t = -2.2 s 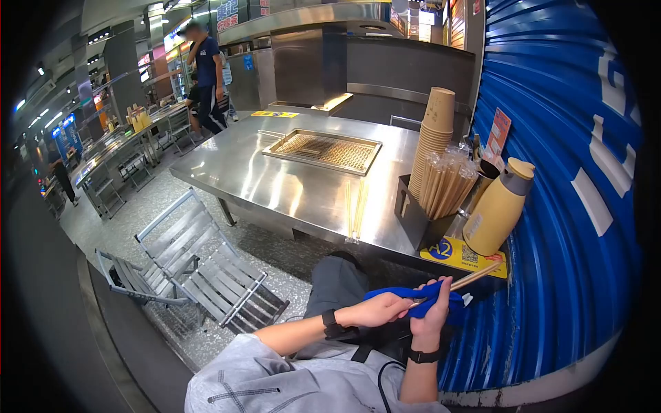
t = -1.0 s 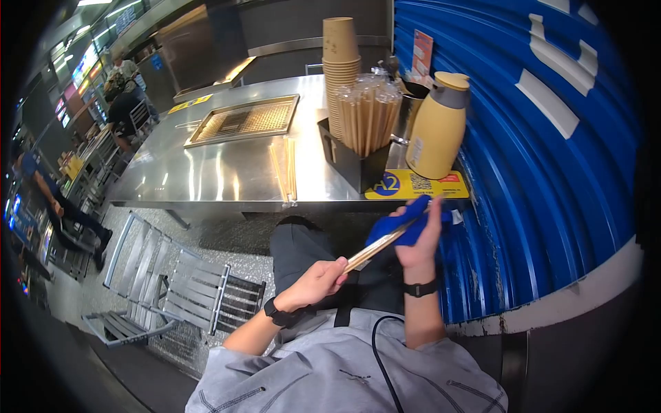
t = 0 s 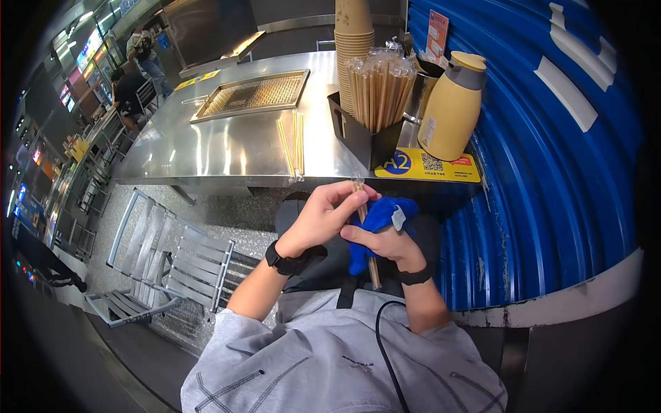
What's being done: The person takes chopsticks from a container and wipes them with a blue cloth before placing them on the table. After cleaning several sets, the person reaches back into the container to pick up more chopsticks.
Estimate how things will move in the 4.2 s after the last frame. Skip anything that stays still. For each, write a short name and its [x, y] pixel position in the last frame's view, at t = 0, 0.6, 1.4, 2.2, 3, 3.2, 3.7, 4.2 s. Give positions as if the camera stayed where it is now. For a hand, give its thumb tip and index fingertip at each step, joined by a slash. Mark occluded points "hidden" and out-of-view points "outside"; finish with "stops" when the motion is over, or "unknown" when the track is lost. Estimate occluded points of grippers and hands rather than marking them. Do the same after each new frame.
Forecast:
blue cloth: [380, 219] [393, 241] [377, 247] [378, 250] [395, 227] [399, 229] [412, 223] [437, 209]
bunch of wrapped wooden chopsticks: [367, 233] [338, 203] [352, 219] [345, 191] [377, 219] [385, 220] [411, 206] [391, 223]
left hand: [364, 197]/[374, 192] [315, 161]/[322, 162] [346, 192]/[349, 191] [361, 211]/[366, 207] [370, 238]/[378, 233] [376, 238]/[380, 235] [368, 235]/[368, 245] [352, 243]/[347, 252]
right hand: [343, 231]/[342, 200] [366, 248]/[374, 247] [345, 238]/[360, 229] [371, 230]/[364, 233] [377, 242]/[376, 224] [382, 231]/[382, 218] [399, 218]/[400, 209] [448, 196]/[443, 189]

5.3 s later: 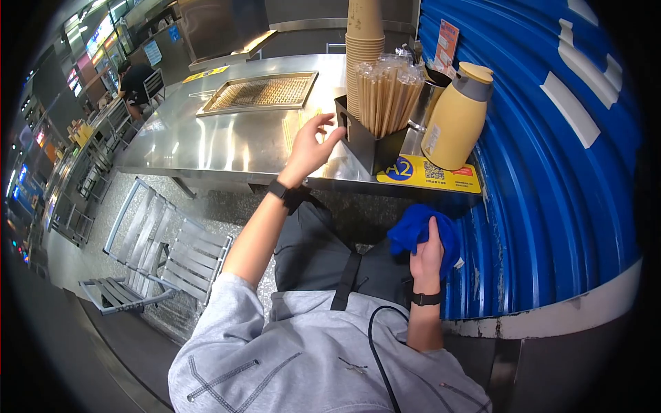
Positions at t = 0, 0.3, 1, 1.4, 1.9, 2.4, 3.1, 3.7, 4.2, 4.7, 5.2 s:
blue cloth: [421, 231] [417, 235] [416, 236] [404, 237] [397, 234] [396, 232] [394, 244] [396, 236] [404, 241] [401, 244] [414, 237]
bunch of wrapped wooden chopsticks: [325, 150] [311, 135] stops
bunch of wrapped wooden chopsticks: hidden hidden [335, 44] [387, 170] [439, 195] [425, 206] [399, 196] [388, 208] [430, 215] [431, 221] [423, 221]
left hand: [340, 132]/[330, 116] [368, 112]/[358, 107] [337, 35]/[335, 32] [388, 174]/[385, 166] [371, 236]/[369, 238] [378, 247]/[378, 229] [370, 245]/[375, 231] [367, 233]/[373, 222] [382, 239]/[384, 235] [380, 244]/[376, 247] [371, 244]/[364, 260]
right hand: [435, 219]/[424, 215] [429, 224]/[419, 219] [423, 225]/[414, 220] [383, 232]/[390, 219] [401, 230]/[396, 218] [400, 232]/[389, 218] [381, 243]/[380, 224] [388, 238]/[394, 214] [404, 230]/[409, 214] [412, 228]/[412, 219] [429, 224]/[422, 209]

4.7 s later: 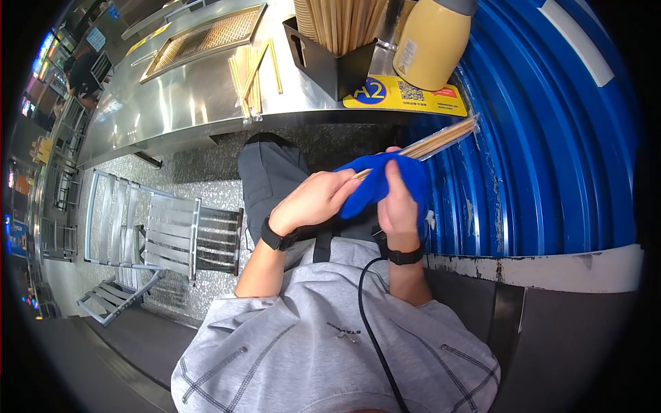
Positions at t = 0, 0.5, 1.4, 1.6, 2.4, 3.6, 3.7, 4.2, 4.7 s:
blue cloth: [382, 181] [398, 172] [415, 158] [370, 164] [383, 166] [371, 159] [395, 147] [363, 162] [377, 156]
bunch of wrapped wooden chopsticks: [417, 151] [407, 152] [387, 141] [395, 128] [406, 134] [395, 130] [392, 141] [388, 130] [392, 129]
left hand: [357, 184]/[353, 188] [346, 186]/[340, 206] [329, 175]/[320, 198] [347, 179]/[341, 201] [350, 178]/[338, 206] [339, 172]/[340, 192] [339, 173]/[337, 194] [336, 168]/[336, 195] [331, 171]/[335, 197]
right hand: [394, 161]/[393, 149] [415, 156]/[404, 137] [449, 138]/[424, 116] [387, 145]/[370, 133] [403, 143]/[383, 135] [394, 130]/[376, 129] [423, 116]/[403, 117] [375, 142]/[358, 140] [386, 133]/[369, 132]

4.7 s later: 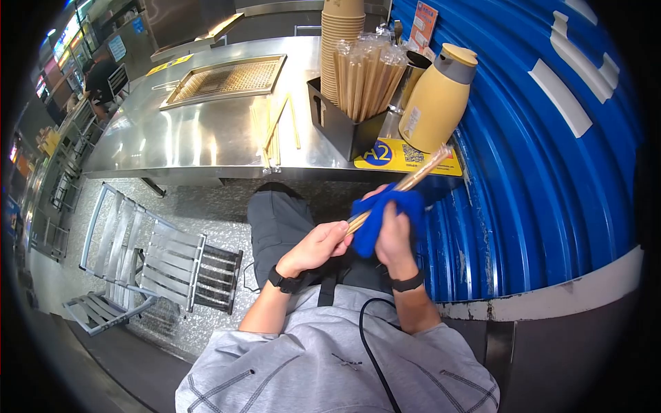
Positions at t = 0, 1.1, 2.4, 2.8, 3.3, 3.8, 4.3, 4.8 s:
blue cloth: [384, 213] [351, 245] [363, 244] [356, 233] [382, 222] [352, 243] [353, 244] [375, 222]
bunch of wrapped wooden chopsticks: [399, 190] [321, 211] [310, 200] [314, 198] [315, 203] [307, 201] [308, 188] [369, 209]
left hand: [344, 224]/[346, 246] [314, 201]/[324, 204] [307, 198]/[309, 192] [318, 203]/[321, 198] [311, 200]/[313, 195] [312, 201]/[313, 194] [331, 210]/[337, 201] [359, 244]/[359, 242]
right hand: [393, 194]/[378, 192] [337, 242]/[332, 244] [346, 250]/[347, 245] [340, 244]/[339, 237] [378, 225]/[372, 214] [342, 250]/[343, 244] [350, 243]/[347, 238] [360, 227]/[358, 216]

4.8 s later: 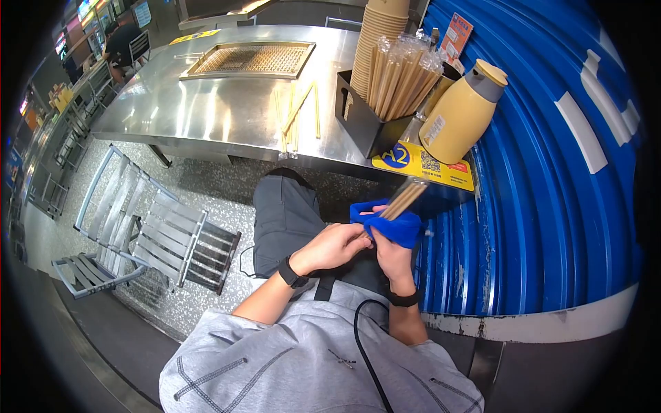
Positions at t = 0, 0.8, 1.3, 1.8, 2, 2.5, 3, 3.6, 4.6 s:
blue cloth: [388, 223] [427, 214] [402, 217] [426, 217] [417, 221] [411, 226] [410, 227] [397, 233] [390, 236]
bunch of wrapped wooden chopsticks: [395, 209] [402, 214] [399, 215] [353, 167] [335, 162] [289, 97] [294, 115] stops
left hand: [368, 242]/[368, 241] [351, 226]/[350, 233] [352, 228]/[346, 239] [311, 195]/[310, 201] [290, 182]/[292, 188] [273, 140]/[272, 137] [329, 118]/[321, 102] [394, 111]/[383, 105] [399, 95]/[387, 84]
right hand: [372, 225]/[372, 215] [440, 207]/[432, 194] [427, 202]/[419, 195] [459, 213]/[449, 197] [450, 215]/[439, 201] [439, 216]/[427, 203] [436, 217]/[423, 205] [421, 220]/[408, 211] [412, 223]/[399, 215]

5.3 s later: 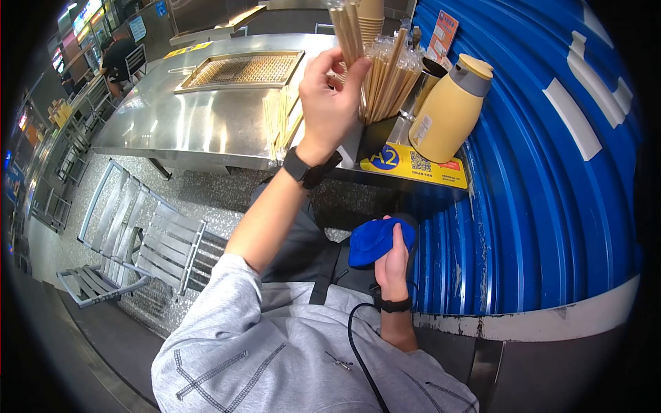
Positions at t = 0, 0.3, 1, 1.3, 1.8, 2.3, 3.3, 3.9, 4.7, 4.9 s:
blue cloth: [384, 230] [386, 227] [364, 239] [363, 242] [363, 236] [365, 233] [372, 216] [357, 252] [360, 258] [360, 262]
bunch of wrapped wooden chopsticks: [352, 54] [321, 85] [343, 185] [338, 199] [346, 221] [346, 224] [344, 244] [338, 248] [338, 260] [335, 250]
left hand: [364, 65]/[354, 55] [340, 110]/[337, 98] [340, 174]/[316, 127] [334, 172]/[326, 135] [344, 190]/[346, 172] [343, 186]/[344, 169] [355, 197]/[360, 187] [341, 202]/[345, 197] [339, 218]/[342, 216] [332, 203]/[336, 201]

